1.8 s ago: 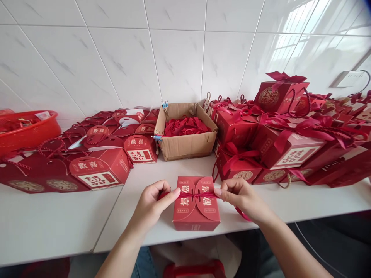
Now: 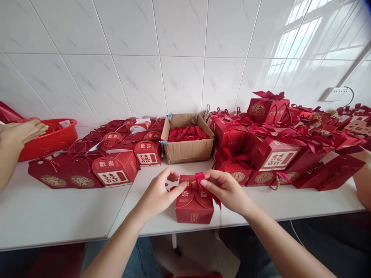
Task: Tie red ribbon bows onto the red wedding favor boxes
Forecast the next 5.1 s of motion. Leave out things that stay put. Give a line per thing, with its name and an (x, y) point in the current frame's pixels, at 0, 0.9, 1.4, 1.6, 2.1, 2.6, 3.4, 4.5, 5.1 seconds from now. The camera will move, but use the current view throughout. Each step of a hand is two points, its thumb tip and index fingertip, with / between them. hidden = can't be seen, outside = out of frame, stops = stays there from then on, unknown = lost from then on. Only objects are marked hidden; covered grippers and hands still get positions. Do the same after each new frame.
red satin ribbon: (199, 181) (196, 178) (194, 180) (197, 174) (196, 179) (196, 180) (194, 183) (198, 185) (203, 191)
left hand: (186, 180)/(180, 181) (183, 180)/(169, 190) (190, 173)/(197, 178) (199, 161)/(204, 157) (188, 183)/(185, 185) (193, 186)/(191, 185) (185, 186)/(190, 191) (192, 191)/(195, 193) (192, 189)/(194, 191)
right hand: (200, 181)/(199, 187) (200, 179)/(199, 189) (196, 188)/(192, 192) (194, 187)/(195, 196) (194, 181)/(195, 191) (194, 184)/(201, 195) (199, 187)/(193, 185) (200, 188)/(197, 196) (215, 198)/(216, 200)

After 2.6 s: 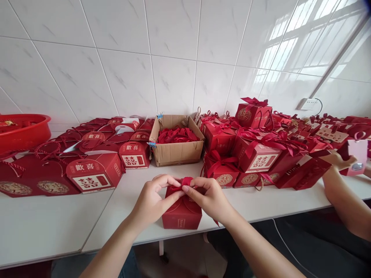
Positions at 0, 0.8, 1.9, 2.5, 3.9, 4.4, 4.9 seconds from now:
red satin ribbon: (185, 184) (183, 187) (187, 189) (192, 196) (188, 194) (188, 198) (188, 198)
left hand: (181, 190)/(179, 189) (174, 191)/(178, 196) (181, 196)/(183, 197) (181, 193)/(183, 195) (177, 189)/(179, 191) (182, 195)/(181, 198) (186, 195)/(178, 199)
right hand: (183, 188)/(190, 199) (188, 191)/(181, 190) (189, 192)/(185, 201) (203, 202)/(204, 204) (202, 188)/(183, 187) (201, 193)/(185, 199) (201, 192)/(184, 201)

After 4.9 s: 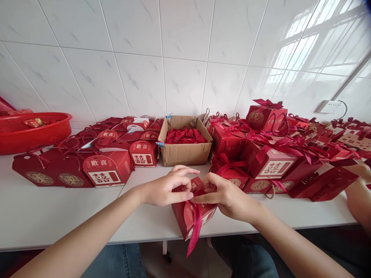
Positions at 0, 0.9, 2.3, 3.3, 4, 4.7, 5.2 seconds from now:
red wedding favor box: (194, 209) (196, 209) (189, 204) (188, 204) (188, 205) (189, 207) (189, 209)
red satin ribbon: (195, 200) (197, 194) (190, 192) (189, 192) (189, 192) (192, 194) (193, 195)
left hand: (192, 197)/(184, 200) (197, 187)/(184, 192) (189, 188)/(172, 190) (188, 184)/(171, 193) (192, 195)/(185, 191) (192, 189)/(175, 194) (192, 189)/(175, 195)
right hand: (208, 195)/(190, 202) (207, 184)/(204, 187) (203, 179)/(202, 184) (196, 184)/(205, 190) (203, 182)/(209, 188) (200, 178)/(207, 180) (202, 177)/(207, 174)

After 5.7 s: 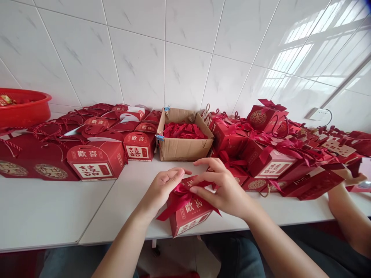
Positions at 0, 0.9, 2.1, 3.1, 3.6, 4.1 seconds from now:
red wedding favor box: (191, 208) (190, 206) (194, 199) (226, 167) (238, 155) (238, 154)
red satin ribbon: (187, 196) (189, 194) (195, 192) (228, 153) (240, 140) (240, 138)
left hand: (186, 170)/(183, 191) (185, 173)/(183, 193) (155, 162)/(168, 173) unknown
right hand: (194, 188)/(193, 187) (203, 186)/(202, 188) (186, 227)/(222, 202) (254, 182)/(278, 171) (270, 181)/(297, 174) (283, 183)/(318, 182)

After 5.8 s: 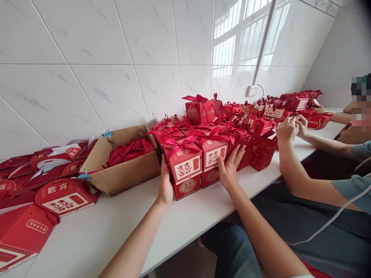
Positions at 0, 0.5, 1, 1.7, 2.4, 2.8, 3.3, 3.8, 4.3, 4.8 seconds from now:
red wedding favor box: (20, 236) (20, 236) (13, 250) (131, 210) (124, 207) (119, 210) (119, 210) (125, 210) (115, 243) (117, 245)
red satin ribbon: hidden hidden hidden hidden (106, 171) (111, 275) (155, 237) (152, 228) (134, 246) (130, 249)
left hand: (163, 163)/(170, 155) (36, 261)/outside (4, 261)/outside (96, 187)/(94, 183) (97, 166)/(102, 175) unknown
right hand: (220, 157)/(239, 144) (190, 234)/(181, 223) (114, 227)/(106, 229) (113, 227)/(116, 205) (128, 199)/(119, 191) (134, 225)/(125, 235) (161, 194)/(161, 196) (152, 199)/(156, 219) (125, 219)/(136, 242) (121, 227)/(133, 254)

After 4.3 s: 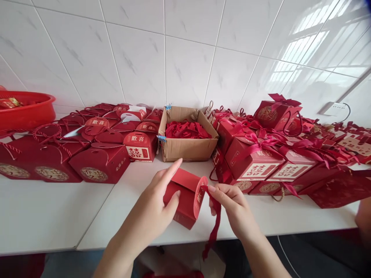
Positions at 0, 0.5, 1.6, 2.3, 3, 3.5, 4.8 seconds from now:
red wedding favor box: (185, 198) (189, 202) (187, 203) (183, 205) (179, 209) (180, 210) (185, 204)
red satin ribbon: (215, 212) (213, 213) (200, 218) (233, 184) (196, 204) (191, 204) (192, 190)
left hand: (175, 189)/(179, 161) (184, 194)/(196, 186) (186, 188)/(192, 186) (171, 181)/(172, 176) (163, 176)/(162, 170) (165, 173)/(165, 178) (162, 203)/(159, 220)
right hand: (208, 185)/(212, 209) (207, 191)/(212, 218) (206, 184)/(202, 182) (295, 118)/(262, 131) (182, 183)/(187, 190) (176, 181)/(178, 190) (216, 211)/(215, 225)

